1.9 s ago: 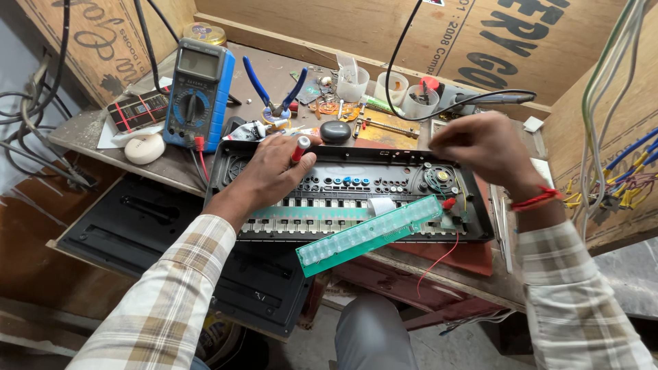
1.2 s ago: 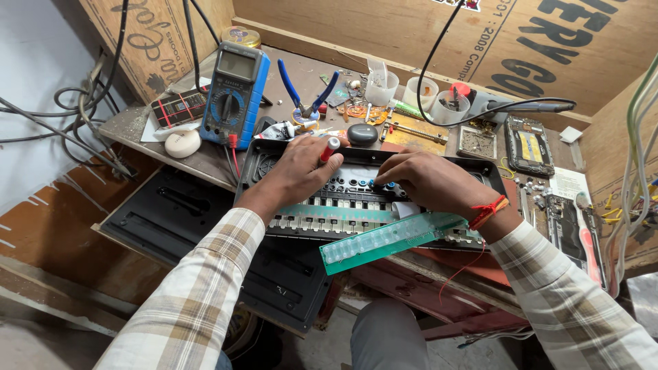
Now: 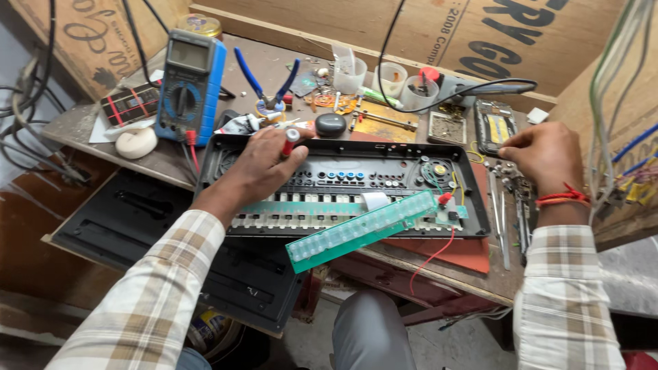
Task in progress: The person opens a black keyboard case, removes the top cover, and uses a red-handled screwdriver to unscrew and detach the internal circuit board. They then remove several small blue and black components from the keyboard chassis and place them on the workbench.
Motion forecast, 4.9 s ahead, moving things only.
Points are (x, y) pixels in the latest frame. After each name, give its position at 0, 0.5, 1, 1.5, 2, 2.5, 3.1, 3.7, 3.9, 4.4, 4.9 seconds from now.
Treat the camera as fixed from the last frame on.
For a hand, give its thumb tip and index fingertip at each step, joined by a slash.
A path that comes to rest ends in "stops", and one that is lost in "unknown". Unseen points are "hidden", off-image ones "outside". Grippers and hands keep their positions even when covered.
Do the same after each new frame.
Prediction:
red-handled screwdriver: (288, 146) (288, 145) (289, 146) (284, 134) (279, 122) (274, 116) (274, 121) stops
small light gray button: hidden hidden (487, 164) (488, 165) (474, 153) (463, 160) (401, 180) (398, 182) (400, 182) (395, 183) (394, 184)
left hand: (302, 153)/(306, 136) (303, 152)/(308, 134) (302, 152)/(305, 136) (303, 143)/(310, 131) (296, 139)/(308, 129) (286, 139)/(304, 129) (284, 145)/(303, 129) (284, 144)/(303, 128) (286, 144)/(304, 129) (285, 145)/(303, 128) (280, 143)/(301, 128)
right hand: (503, 153)/(510, 144) (493, 167)/(495, 159) (495, 165)/(498, 158) (494, 168)/(498, 160) (489, 156)/(480, 151) (477, 163)/(470, 154) (408, 182)/(403, 172) (408, 186)/(400, 176) (410, 184)/(401, 176) (413, 187)/(398, 183) (504, 139)/(508, 134)

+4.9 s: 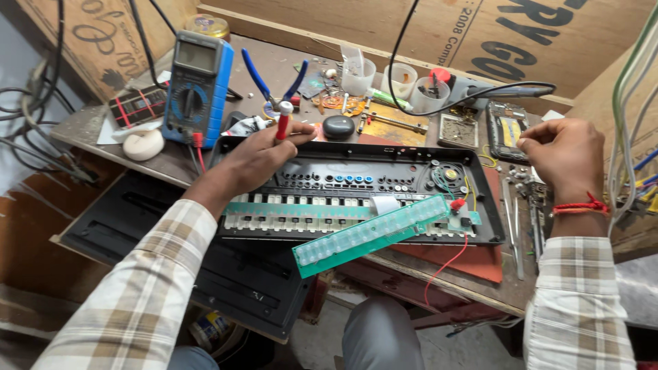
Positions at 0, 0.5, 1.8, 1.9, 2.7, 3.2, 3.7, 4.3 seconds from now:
small light gray button: hidden (510, 172) (408, 182) (407, 182) (408, 179) (400, 187) stops
small light gray button: hidden hidden hidden hidden hidden hidden (500, 166) (413, 176)
right hand: (520, 143)/(524, 137) (512, 172)/(520, 165) (415, 184)/(413, 177) (415, 185)/(410, 178) (429, 180)/(412, 176) (516, 151)/(522, 145) (504, 170)/(505, 164) (417, 180)/(415, 172)

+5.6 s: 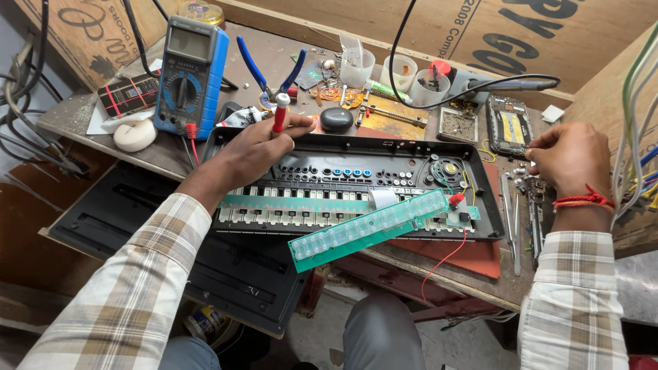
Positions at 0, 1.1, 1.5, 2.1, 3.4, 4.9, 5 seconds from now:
small light gray button: (528, 155) (500, 148) (414, 160) (395, 173) (397, 173) (402, 173) (402, 173)
right hand: (529, 152)/(532, 151) (498, 144)/(506, 147) (427, 159)/(415, 154) (404, 176)/(398, 168) (408, 176)/(398, 171) (522, 165)/(523, 159) (514, 151)/(514, 148)

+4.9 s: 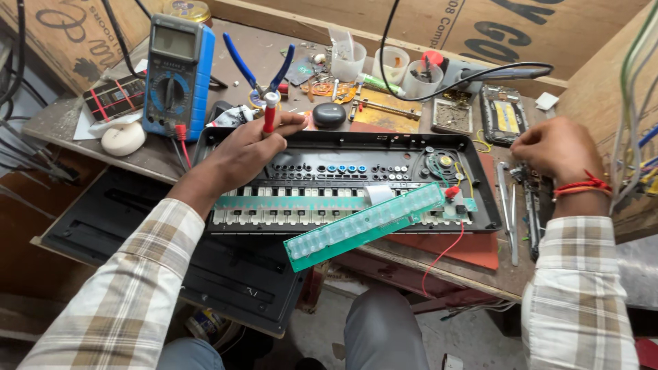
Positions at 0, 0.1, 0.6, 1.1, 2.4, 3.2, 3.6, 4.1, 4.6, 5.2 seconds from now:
small light gray button: (513, 151) (510, 142) (408, 169) (389, 166) (380, 167) (385, 155) (384, 161) stops
right hand: (517, 155)/(518, 149) (508, 142)/(509, 138) (413, 172)/(408, 164) (394, 163)/(391, 163) (390, 169)/(381, 169) (392, 160)/(386, 152) (390, 165)/(382, 160) (394, 168)/(383, 160) (399, 163)/(391, 161) (399, 157)/(390, 155)

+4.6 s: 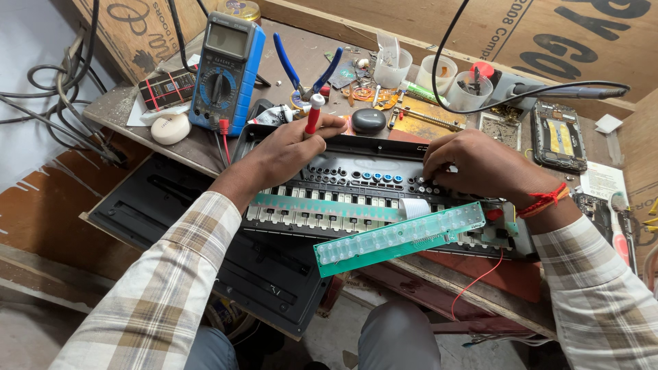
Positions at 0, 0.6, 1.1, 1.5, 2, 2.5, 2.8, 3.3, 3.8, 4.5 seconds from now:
small light gray button: hidden hidden hidden hidden (557, 196) (554, 197) (558, 177) (473, 172) (410, 168) (411, 180)
right hand: (436, 181)/(427, 178) (436, 175)/(426, 172) (530, 155)/(524, 144) (578, 194)/(574, 180) (562, 199)/(565, 183) (561, 200)/(566, 187) (564, 179)/(570, 171) (485, 178)/(473, 169) (416, 173)/(411, 164) (419, 181)/(409, 176)

